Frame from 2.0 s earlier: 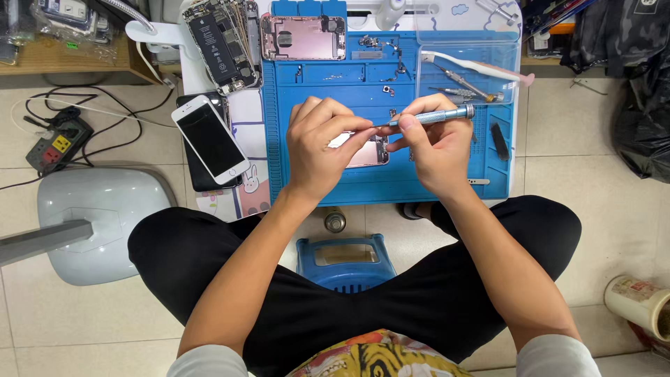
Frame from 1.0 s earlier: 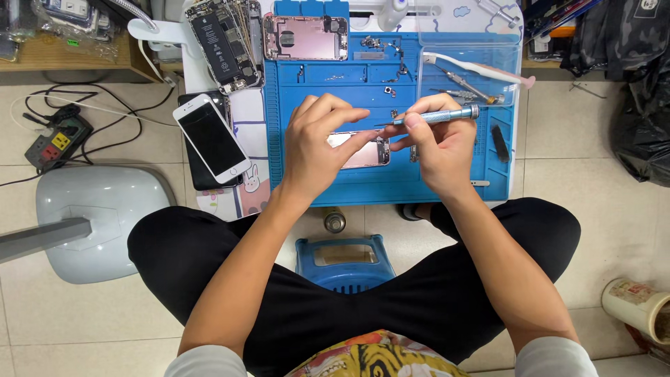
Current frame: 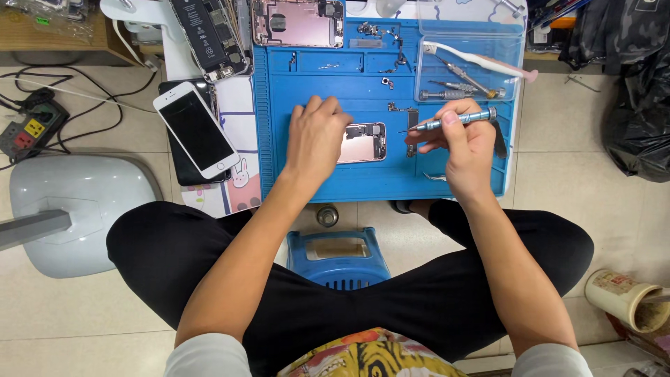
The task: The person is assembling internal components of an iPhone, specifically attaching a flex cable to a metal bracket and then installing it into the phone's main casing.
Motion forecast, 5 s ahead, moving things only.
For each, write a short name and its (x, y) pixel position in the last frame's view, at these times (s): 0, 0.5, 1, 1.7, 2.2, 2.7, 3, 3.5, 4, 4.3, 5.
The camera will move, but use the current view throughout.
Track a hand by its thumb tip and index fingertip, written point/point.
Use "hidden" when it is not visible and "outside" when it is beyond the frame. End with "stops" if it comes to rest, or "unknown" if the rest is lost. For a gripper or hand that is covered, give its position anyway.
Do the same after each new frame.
light blue precision screwdriver: (452, 120) (445, 120) (419, 128) (399, 128) (401, 131) (393, 138) (391, 139) (390, 138) (392, 124) (389, 122) (385, 122)
rose gold iPhone casing: (345, 143) (350, 135) (346, 138) (349, 132) (356, 127) (350, 131) (350, 132) (349, 133) (344, 129) stops
left hand: (339, 127)/(347, 126) (338, 122)/(353, 117) (343, 131)/(351, 125) (347, 125)/(355, 125) (351, 120)/(351, 137) (343, 139)/(349, 140) (345, 144)/(352, 139) (347, 144)/(353, 139) (340, 138)/(345, 137) (339, 135)/(341, 137) (334, 136)/(338, 143)
right hand: (448, 113)/(438, 119) (433, 116)/(427, 124) (413, 118)/(404, 125) (388, 117)/(391, 128) (383, 128)/(394, 136) (377, 135)/(387, 141) (372, 138)/(381, 144) (373, 137)/(381, 141) (374, 126)/(382, 123) (371, 120)/(378, 121) (367, 120)/(377, 122)

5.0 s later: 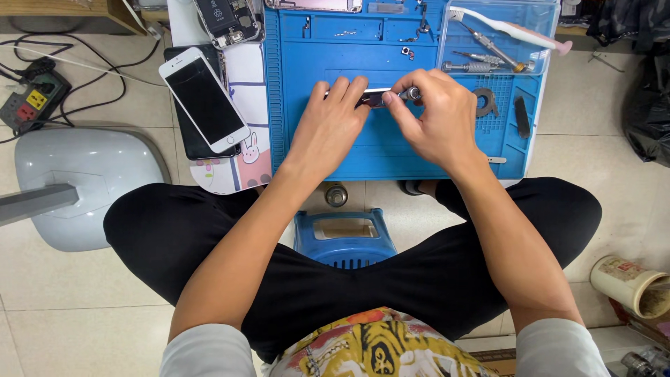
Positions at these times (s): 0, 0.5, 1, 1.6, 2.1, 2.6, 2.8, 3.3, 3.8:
right hand: (388, 92)/(398, 95) (387, 92)/(397, 94) (387, 92)/(397, 95) (381, 85)/(388, 80) (382, 80)/(390, 79) (384, 82)/(392, 82) (376, 80)/(395, 86) (381, 80)/(380, 73) (390, 85)/(378, 75)

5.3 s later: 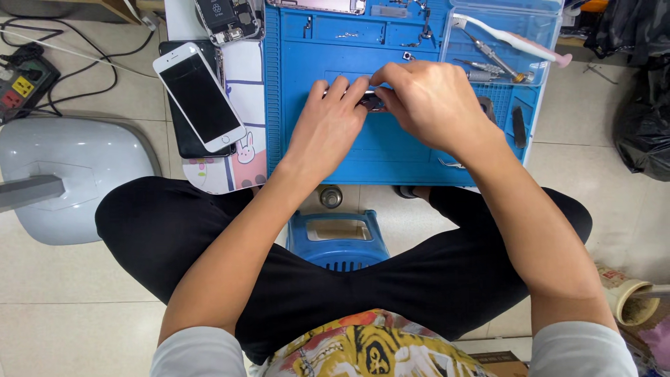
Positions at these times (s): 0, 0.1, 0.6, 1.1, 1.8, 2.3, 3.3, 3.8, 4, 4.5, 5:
right hand: (382, 89)/(382, 80) (377, 86)/(390, 88) (372, 86)/(381, 79) (381, 91)/(381, 67) (381, 89)/(376, 71) (382, 86)/(376, 69) (403, 89)/(403, 74) (396, 94)/(400, 91) stops

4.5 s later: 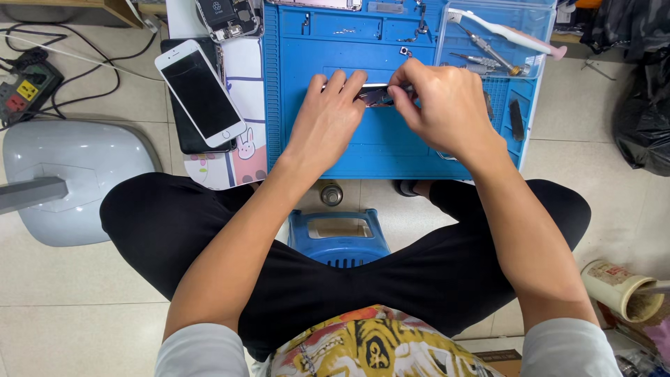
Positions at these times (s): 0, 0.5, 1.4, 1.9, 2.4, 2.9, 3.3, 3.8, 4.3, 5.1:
left hand: (340, 111)/(348, 120) (341, 111)/(349, 118) (340, 112)/(350, 115) (341, 111)/(350, 115) (342, 110)/(352, 113) (340, 110)/(358, 108) (341, 109)/(352, 111) stops
right hand: (394, 88)/(399, 84) (394, 89)/(399, 85) (386, 96)/(388, 82) (383, 84)/(382, 73) (387, 85)/(380, 73) (370, 74)/(377, 78) (376, 72)/(382, 72) (375, 71)/(384, 68) (372, 68)/(385, 70) (377, 77)/(376, 61)

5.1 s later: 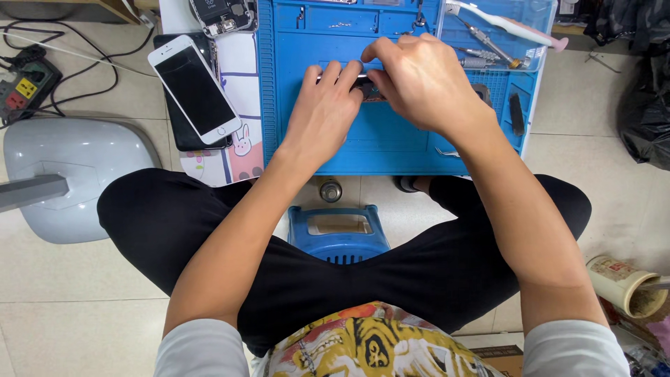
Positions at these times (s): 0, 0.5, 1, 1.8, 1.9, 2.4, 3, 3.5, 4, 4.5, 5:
left hand: (336, 107)/(347, 105) (335, 106)/(346, 109) (335, 108)/(348, 106) (334, 108)/(346, 107) (334, 108)/(347, 106) (337, 109)/(348, 106) (348, 121)/(350, 105) (351, 124)/(353, 104) (352, 123)/(356, 102) (352, 114)/(352, 107) (353, 117)/(351, 108)
right hand: (373, 72)/(371, 55) (374, 70)/(377, 60) (370, 68)/(381, 69) (376, 71)/(372, 54) (374, 72)/(369, 57) (371, 68)/(379, 73) (409, 108)/(410, 95) outside outside outside/(469, 343) (522, 375)/(467, 360)

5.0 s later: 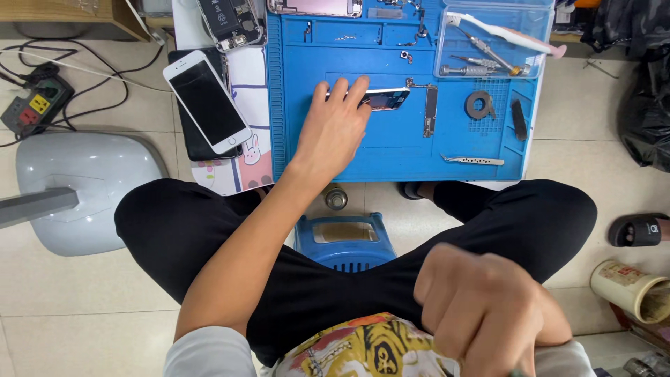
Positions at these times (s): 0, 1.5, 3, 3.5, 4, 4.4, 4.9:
light blue precision screwdriver: hidden (424, 98) (421, 99) (424, 107) (421, 108) stops
rose gold iPhone casing: (367, 101) (377, 106) (378, 104) (381, 112) stops
left hand: (358, 128)/(355, 119) (335, 102)/(351, 93) (338, 102)/(354, 82) (342, 110)/(355, 99) (331, 36)/(327, 37) (335, 48)/(337, 43) (332, 49)/(335, 44)
right hand: (534, 375)/(478, 365) (414, 103)/(409, 98) (414, 102)/(410, 94) (417, 114)/(413, 106) (415, 114)/(414, 102) (417, 118)/(414, 109) (417, 119)/(415, 109)

